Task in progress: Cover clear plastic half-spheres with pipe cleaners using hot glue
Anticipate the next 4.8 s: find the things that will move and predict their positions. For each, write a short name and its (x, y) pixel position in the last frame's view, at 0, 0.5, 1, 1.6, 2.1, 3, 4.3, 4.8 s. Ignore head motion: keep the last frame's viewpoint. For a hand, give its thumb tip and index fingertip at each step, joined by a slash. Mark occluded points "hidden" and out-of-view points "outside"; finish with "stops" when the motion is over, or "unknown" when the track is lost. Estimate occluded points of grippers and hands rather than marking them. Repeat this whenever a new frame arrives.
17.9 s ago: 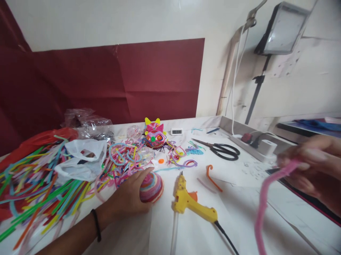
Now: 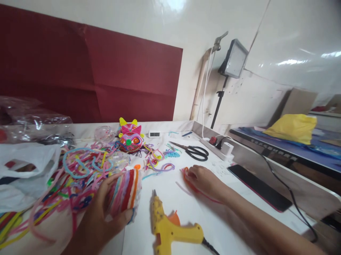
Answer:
half-sphere covered in striped pipe cleaners: (125, 193) (128, 193) (128, 198) (130, 199) (131, 200) (130, 200) (127, 201) (128, 204)
pink pipe cleaner: (205, 194) (204, 174) (178, 194) (174, 169) (171, 167) (170, 169) (191, 188) (206, 196)
left hand: (128, 203)/(121, 177) (127, 204)/(122, 177) (130, 212)/(126, 181) (131, 213)/(130, 182) (132, 216)/(129, 184) (134, 216)/(129, 185) (127, 217)/(123, 181) (126, 219)/(124, 183)
right hand: (188, 175)/(190, 180) (183, 159)/(185, 163) (161, 190)/(158, 199) (147, 204)/(150, 215) (144, 206)/(146, 216) (143, 205)/(150, 217) (148, 193)/(145, 202) (149, 190)/(147, 200)

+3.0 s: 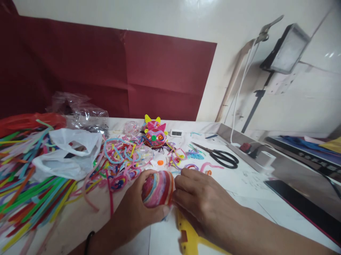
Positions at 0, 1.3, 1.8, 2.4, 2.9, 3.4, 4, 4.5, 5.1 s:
half-sphere covered in striped pipe cleaners: (158, 190) (156, 190) (156, 192) (159, 196) (161, 198) (162, 202) (165, 211) (167, 217) (168, 218)
pink pipe cleaner: (205, 166) (233, 190) (254, 202) (278, 211) (271, 203) (270, 205) (197, 199) (193, 209) (191, 218)
left hand: (163, 205)/(157, 176) (155, 204)/(152, 171) (155, 206)/(153, 173) (158, 214)/(159, 176) (161, 217)/(160, 177) (163, 224)/(160, 179) (169, 253)/(163, 187) (170, 248)/(171, 192) outside/(171, 195)
right hand: (174, 197)/(180, 209) (180, 186)/(176, 194) (180, 184)/(178, 193) (181, 187)/(179, 190) (184, 187)/(183, 191) (187, 192)/(186, 194) (187, 212)/(190, 192) (189, 212)/(188, 194) (191, 216)/(188, 199)

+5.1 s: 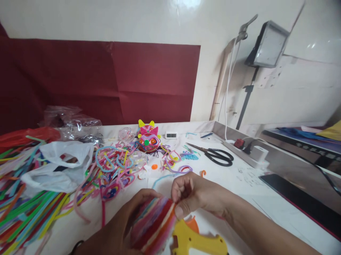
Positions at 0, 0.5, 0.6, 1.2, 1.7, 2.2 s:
half-sphere covered in striped pipe cleaners: (153, 225) (152, 223) (152, 223) (152, 222) (151, 223) (151, 217)
pink pipe cleaner: (172, 224) (168, 223) (168, 223) (168, 221) (167, 222) (195, 206)
left hand: outside/(158, 201) outside/(160, 202) outside/(160, 203) outside/(161, 205) outside/(162, 205) (141, 251)/(160, 200)
right hand: (174, 221)/(176, 204) (171, 215)/(176, 201) (172, 216)/(176, 202) (172, 215)/(176, 202) (171, 214)/(176, 203) (170, 207)/(175, 198)

